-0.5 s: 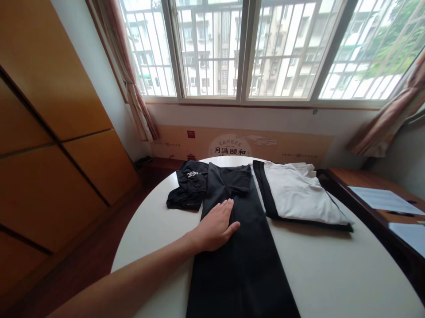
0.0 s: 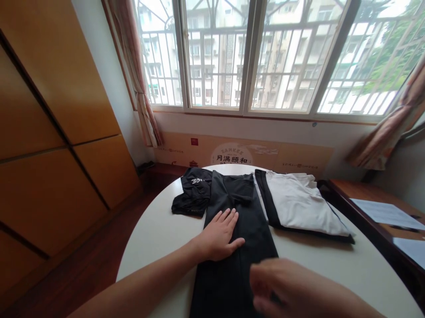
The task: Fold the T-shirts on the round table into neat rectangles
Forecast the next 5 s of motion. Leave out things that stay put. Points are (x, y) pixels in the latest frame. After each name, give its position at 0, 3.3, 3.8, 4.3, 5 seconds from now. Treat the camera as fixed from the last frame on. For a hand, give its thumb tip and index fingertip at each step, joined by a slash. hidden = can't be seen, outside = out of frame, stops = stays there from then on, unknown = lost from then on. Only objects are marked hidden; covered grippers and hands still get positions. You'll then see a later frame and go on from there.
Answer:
plain black folded garment: (236, 238) (236, 238) (236, 238) (234, 225) (235, 229)
left hand: (245, 241)/(242, 215) (254, 175)/(246, 172) (238, 233)/(242, 220) (244, 234)/(248, 244) (229, 208)/(225, 213)

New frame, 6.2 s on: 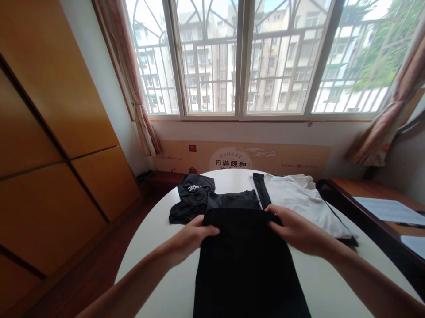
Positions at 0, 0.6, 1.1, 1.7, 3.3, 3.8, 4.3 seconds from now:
plain black folded garment: (244, 256) (238, 230) (238, 230) (233, 228) (239, 263) stops
left hand: (221, 233)/(223, 227) (214, 192)/(216, 192) (212, 193)/(212, 190) (229, 209)/(221, 197) (255, 215)/(253, 209) (238, 204)/(240, 201) (222, 220)/(220, 218)
right hand: (269, 223)/(262, 223) (252, 191)/(249, 190) (250, 191)/(251, 186) (235, 257)/(233, 227) unknown

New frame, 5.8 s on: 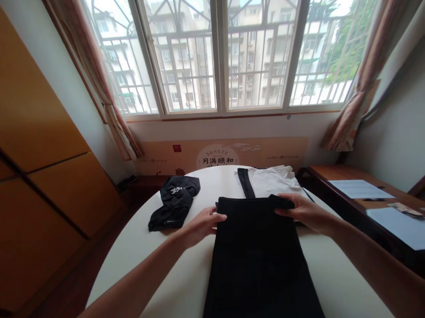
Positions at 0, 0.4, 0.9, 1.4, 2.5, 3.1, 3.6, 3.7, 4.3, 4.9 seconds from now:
plain black folded garment: (259, 252) (291, 202) (284, 196) (282, 194) (277, 198) stops
black T-shirt with white logo: (175, 201) (175, 201) (175, 201) (175, 201) (175, 201) (175, 201) (175, 201) (175, 201) (184, 206) (218, 234)
left hand: (231, 217)/(231, 215) (260, 171)/(258, 170) (261, 191)/(257, 192) (263, 198)/(253, 196) (265, 226)/(258, 207) (268, 231)/(258, 208) (270, 230)/(261, 209) (263, 222)/(255, 205) (193, 207)/(192, 208) (198, 215)/(205, 203)
right hand: (273, 212)/(271, 209) (297, 158)/(294, 157) (278, 168)/(281, 166) (282, 167)/(288, 163) (247, 180)/(251, 172) (281, 180)/(292, 178) (282, 179)/(290, 177) (282, 180)/(289, 178) (234, 233)/(228, 221) (242, 234)/(234, 233)

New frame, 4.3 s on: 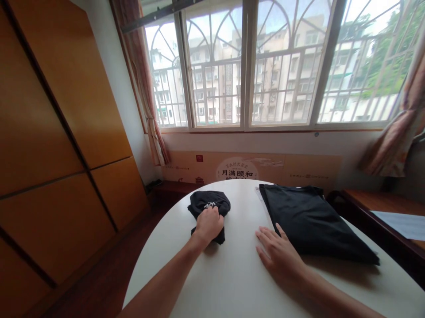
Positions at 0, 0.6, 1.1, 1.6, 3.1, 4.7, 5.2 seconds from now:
black T-shirt with white logo: (209, 212) (241, 246) (237, 245) (236, 236) (263, 287) (245, 262) (246, 254)
left hand: (219, 214)/(217, 215) (224, 223)/(230, 213) (208, 203)/(209, 204) (239, 219)/(238, 219) (265, 291)/(288, 294) unknown
right hand: (259, 247)/(253, 234) (269, 250)/(261, 247) (265, 292)/(253, 258) (272, 238)/(268, 238) outside (296, 242)/(301, 239) (296, 227)/(296, 224)

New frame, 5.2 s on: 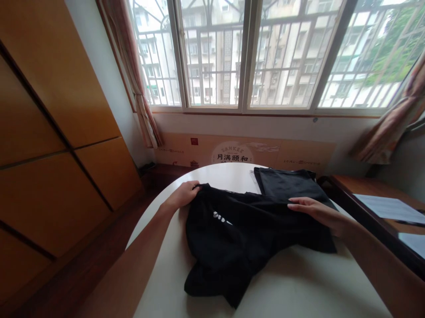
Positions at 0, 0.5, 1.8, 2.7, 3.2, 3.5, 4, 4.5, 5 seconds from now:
black T-shirt with white logo: (236, 231) (232, 215) (233, 215) (237, 215) (264, 228) (271, 232) (266, 224) (242, 230) (242, 230)
left hand: (201, 188)/(200, 192) (198, 165)/(197, 165) (206, 206)/(211, 193) unknown
right hand: (287, 208)/(286, 204) (269, 175)/(268, 176) (255, 238)/(248, 245) (251, 233)/(248, 227) unknown

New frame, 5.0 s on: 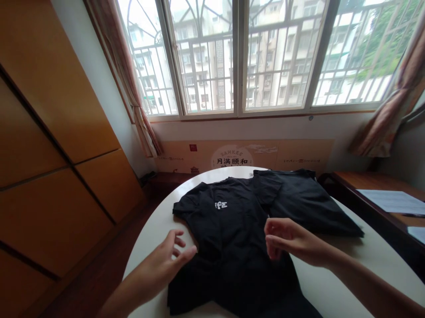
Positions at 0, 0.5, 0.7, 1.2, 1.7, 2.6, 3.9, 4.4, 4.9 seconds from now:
right hand: (265, 241)/(269, 244) (250, 267)/(242, 233) (248, 278)/(239, 238) (235, 205)/(234, 191) (233, 187)/(237, 182) (230, 184)/(236, 178) (270, 174)/(267, 166) (277, 181)/(278, 179) (231, 184)/(239, 179)

